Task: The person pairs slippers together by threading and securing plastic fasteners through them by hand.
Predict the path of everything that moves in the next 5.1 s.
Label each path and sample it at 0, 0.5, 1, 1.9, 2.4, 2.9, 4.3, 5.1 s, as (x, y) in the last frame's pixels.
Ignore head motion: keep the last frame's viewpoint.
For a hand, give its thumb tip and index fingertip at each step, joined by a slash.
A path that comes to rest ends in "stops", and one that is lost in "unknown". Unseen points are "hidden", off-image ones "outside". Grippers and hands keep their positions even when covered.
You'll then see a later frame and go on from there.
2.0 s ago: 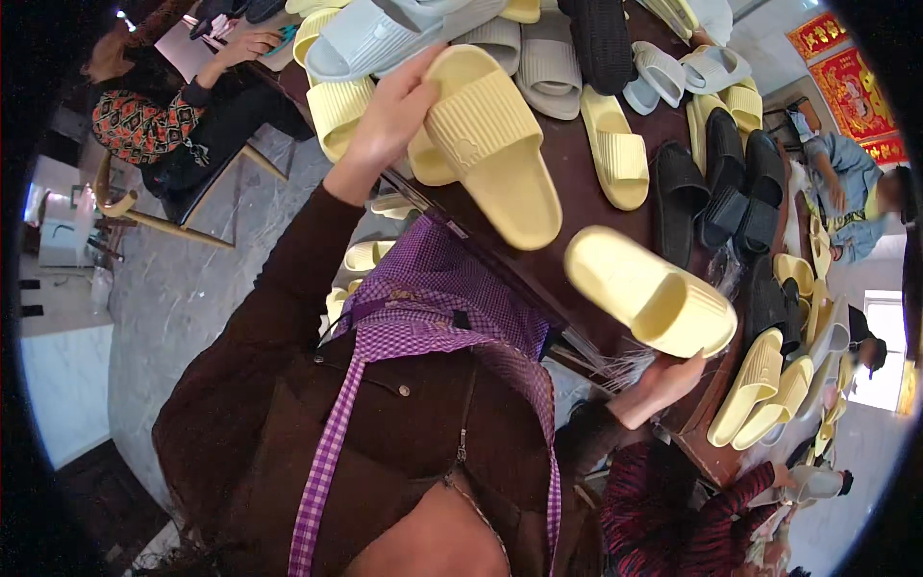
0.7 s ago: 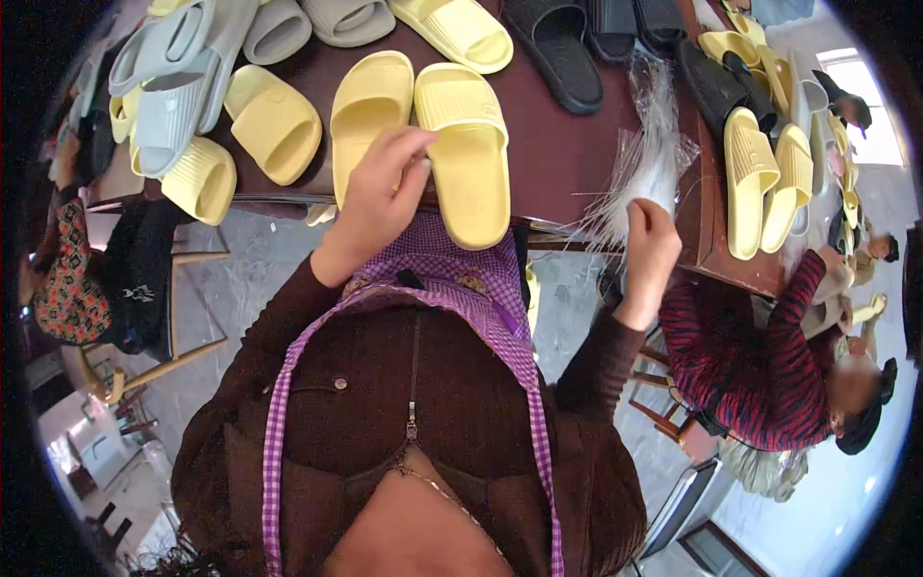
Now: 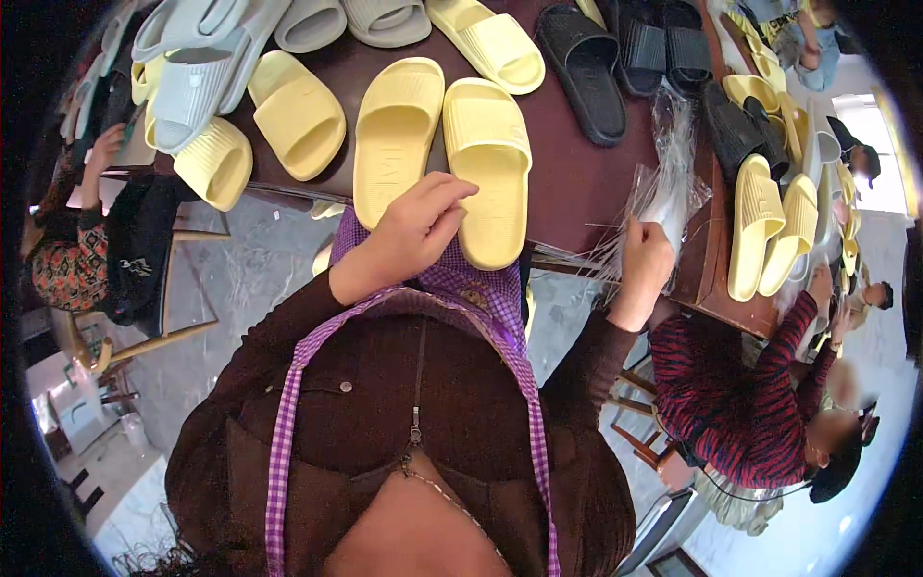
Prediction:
yellow slipper: (489, 166) (489, 166) (489, 166) (480, 164) (476, 166) (463, 176) stops
thin clear plastic fastener: hidden (578, 254) (591, 277) (474, 268) (481, 176) (502, 134) (475, 112) (431, 83)
left hand: (459, 212)/(471, 190) (539, 231)/(557, 212) (543, 245)/(549, 231) (452, 287)/(454, 279) (474, 207)/(461, 209) (481, 193)/(470, 193) (439, 168)/(435, 162) (438, 148)/(439, 134)
right hand: (636, 218)/(642, 227) (580, 261)/(580, 274) (620, 314)/(626, 311) (510, 219)/(501, 212) (520, 167)/(498, 153) (519, 89)/(536, 93) (508, 51)/(507, 59) (421, 55)/(417, 55)

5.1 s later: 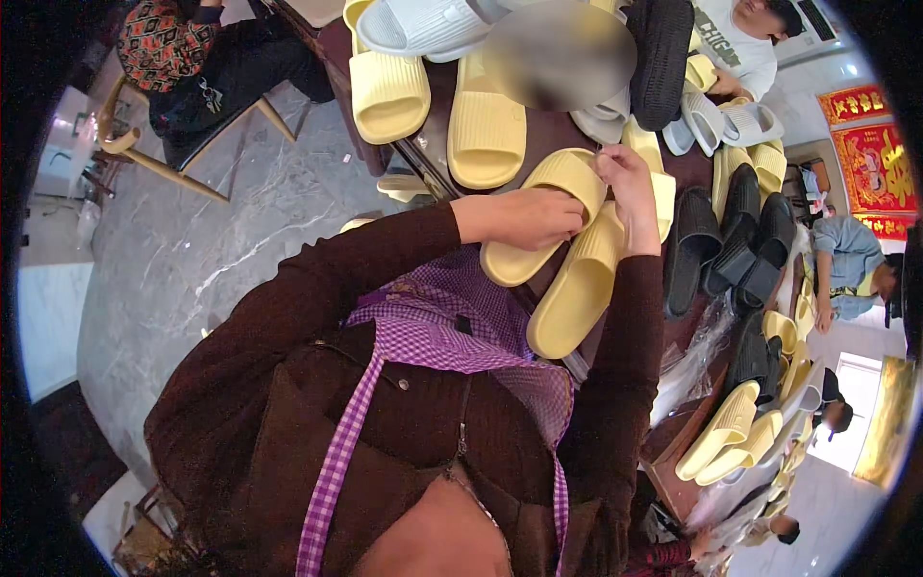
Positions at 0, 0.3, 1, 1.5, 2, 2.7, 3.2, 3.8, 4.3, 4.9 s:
yellow slipper: (548, 195) (548, 218) (531, 248) (531, 248) (531, 248) (531, 248) (531, 248) (539, 237) (771, 326) (783, 312)
yellow slipper: (580, 281) (580, 281) (580, 281) (580, 281) (580, 281) (580, 281) (580, 281) (598, 257) (794, 358) (789, 359)
thin clear plastic fastener: (594, 188) (610, 191) (627, 188) (626, 190) (624, 191) (620, 192) (630, 194) hidden hidden hidden
left hand: (566, 241)/(575, 231) (579, 223)/(588, 213) (630, 176)/(633, 179) (622, 180)/(623, 189) (619, 183)/(618, 194) (616, 186)/(616, 194) (620, 184)/(624, 186) (540, 199)/(546, 185) (498, 186)/(506, 175) (593, 103)/(595, 82)
right hand: (599, 157)/(596, 154) (624, 167)/(624, 162) (629, 194)/(628, 189) (626, 196)/(628, 190) (624, 196)/(624, 192) (622, 199)/(622, 194) (639, 204)/(641, 201) (573, 241)/(580, 257) (803, 346)/(792, 358) (626, 315)/(626, 308)

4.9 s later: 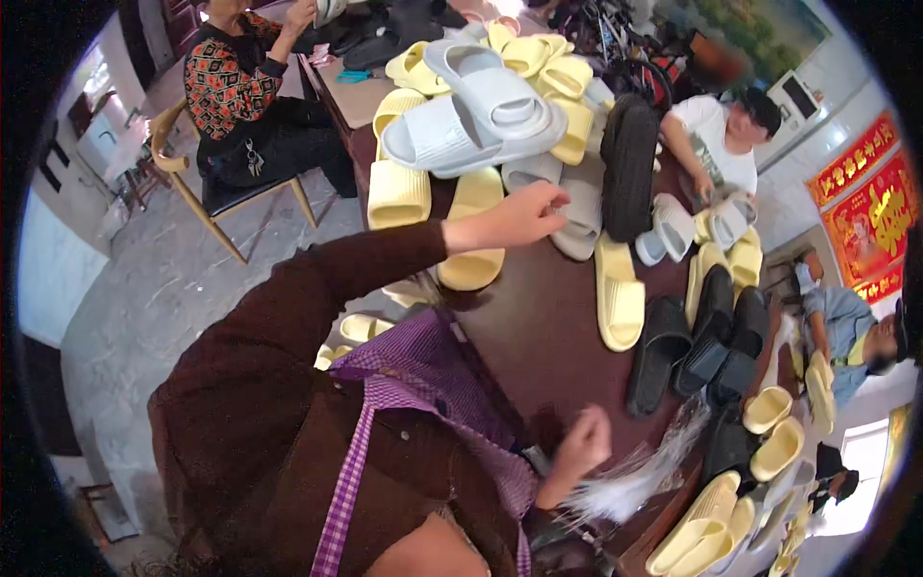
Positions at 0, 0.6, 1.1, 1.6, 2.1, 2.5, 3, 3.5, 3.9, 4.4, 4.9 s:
black slipper: (630, 149) (627, 159) (673, 184) (570, 288) (564, 300) (548, 316) (541, 314) (515, 267) (539, 317) (522, 311) (522, 311)
black slipper: (626, 202) (621, 206) (651, 214) (563, 341) (552, 365) (546, 389) (538, 406) (570, 416) (608, 427) (562, 371) (562, 371)
left hand: (561, 221)/(565, 203) (638, 136)/(626, 114) (625, 218)/(636, 193) (497, 362)/(507, 360) (501, 341)/(514, 318) (522, 266)/(521, 268) (522, 258)/(524, 271) (499, 181)/(507, 191) (577, 243)/(577, 252) (537, 247)/(545, 229) (539, 352)/(558, 342)
right hand: (590, 416)/(590, 410) (546, 412)/(546, 407) (550, 420)/(548, 413) (581, 385)/(582, 365) (564, 417)/(567, 402) (560, 440)/(574, 418) (554, 450)/(573, 422) (610, 491)/(626, 469) (674, 369)/(675, 350) (675, 402)/(682, 389) (551, 486)/(559, 473)

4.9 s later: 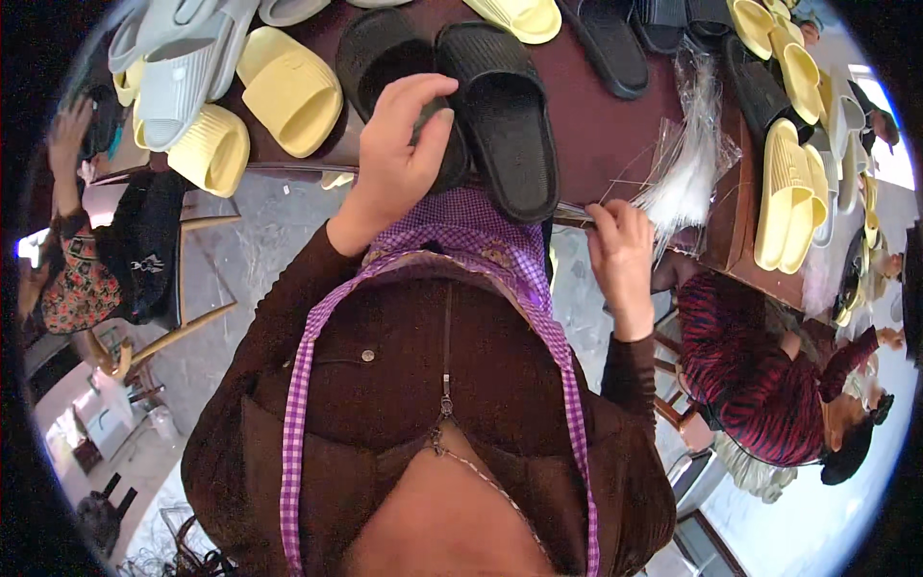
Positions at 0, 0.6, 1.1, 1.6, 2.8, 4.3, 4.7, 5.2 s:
black slipper: (387, 65) (387, 65) (387, 65) (387, 65) (387, 65) (395, 149) (401, 143) (406, 130)
thin clear plastic fastener: (603, 202) (610, 235) (782, 294) (505, 217) (485, 56) (399, 83) (399, 83) (438, 86)
left hand: (444, 114)/(450, 86) (596, 208)/(610, 202) (597, 196)/(599, 188) (459, 227)/(452, 224) (451, 116)/(436, 112) (451, 182)/(445, 170) stops
right hand: (602, 229)/(598, 210) (607, 266)/(618, 264) (810, 325)/(794, 330) (558, 124)/(556, 111) (517, 19)/(543, 23) (407, 71)/(402, 74) (407, 80)/(403, 82) (428, 45)/(421, 43)

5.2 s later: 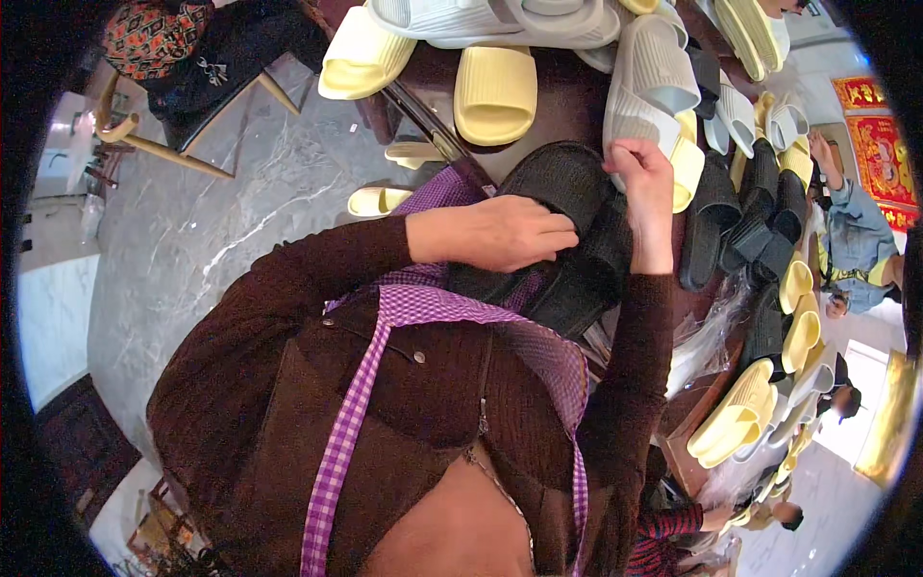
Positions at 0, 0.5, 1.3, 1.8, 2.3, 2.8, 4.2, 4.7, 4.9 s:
black slipper: (545, 192) (516, 244) (516, 244) (516, 244) (516, 244) (516, 244) (554, 229) (630, 248) (714, 295)
black slipper: (584, 277) (584, 277) (584, 277) (584, 277) (584, 277) (584, 277) (612, 272) (697, 289) (773, 308)
thin clear plastic fastener: (598, 188) (638, 175) (665, 185) (663, 183) (661, 181) (660, 182) hidden hidden hidden
left hand: (554, 260)/(561, 246) (632, 182)/(635, 176) (657, 188)/(655, 189) (661, 182)/(658, 180) (657, 179)/(656, 179) (655, 178)/(654, 177) (561, 178)/(569, 157) (561, 172)/(572, 163) (544, 180)/(554, 171)
right hand: (610, 152)/(606, 144) (646, 182)/(644, 173) (675, 195)/(676, 188) (660, 194)/(662, 191) (658, 194)/(659, 194) (656, 193)/(657, 193) (585, 287)/(600, 279) (613, 291)/(628, 286) (734, 356)/(738, 350)

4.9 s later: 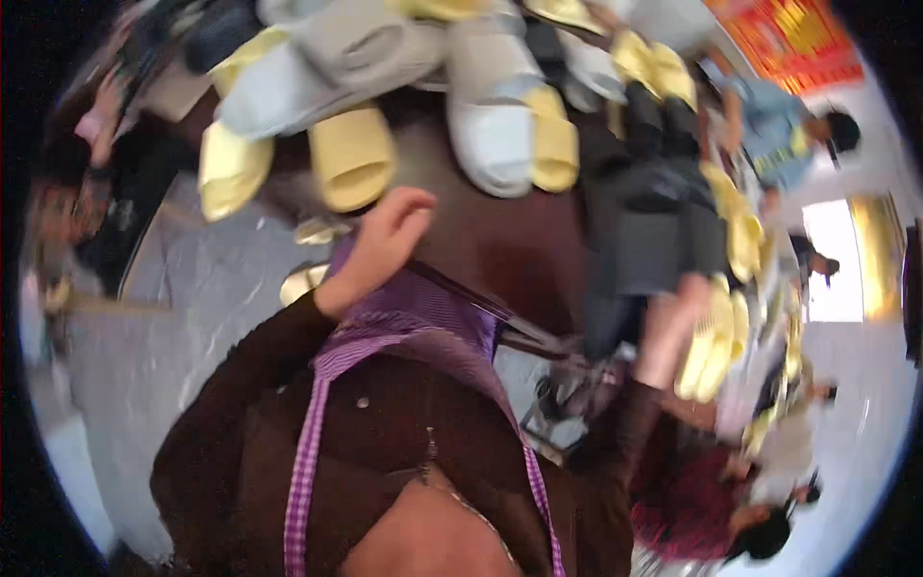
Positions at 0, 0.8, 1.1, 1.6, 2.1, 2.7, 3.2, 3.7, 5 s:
black slipper: (630, 252) (750, 314) stops
black slipper: (695, 238) (780, 326) stops
light grey slipper: (361, 43) (361, 43) (361, 43) (372, 28) (492, 150) (510, 216) (458, 128) (373, 125) (480, 259)
light grey slipper: outside outside outside outside (400, 117) (428, 276) (503, 208) (519, 246) (555, 259)
left hand: (425, 215)/(432, 202) (361, 202)/(363, 188) (266, 185)/(263, 172) (272, 189)/(266, 173) (266, 149)/(280, 132) (491, 192)/(500, 169) (427, 127)/(429, 108) (315, 100)/(333, 97) (473, 217)/(479, 191)
right hand: (680, 297)/(682, 289) (501, 239)/(497, 220) (462, 238)/(454, 224) (416, 51)/(408, 53) (586, 183)/(570, 162) (593, 168)/(577, 149) (536, 259)/(523, 248) (580, 302)/(576, 291) (629, 340)/(632, 332)

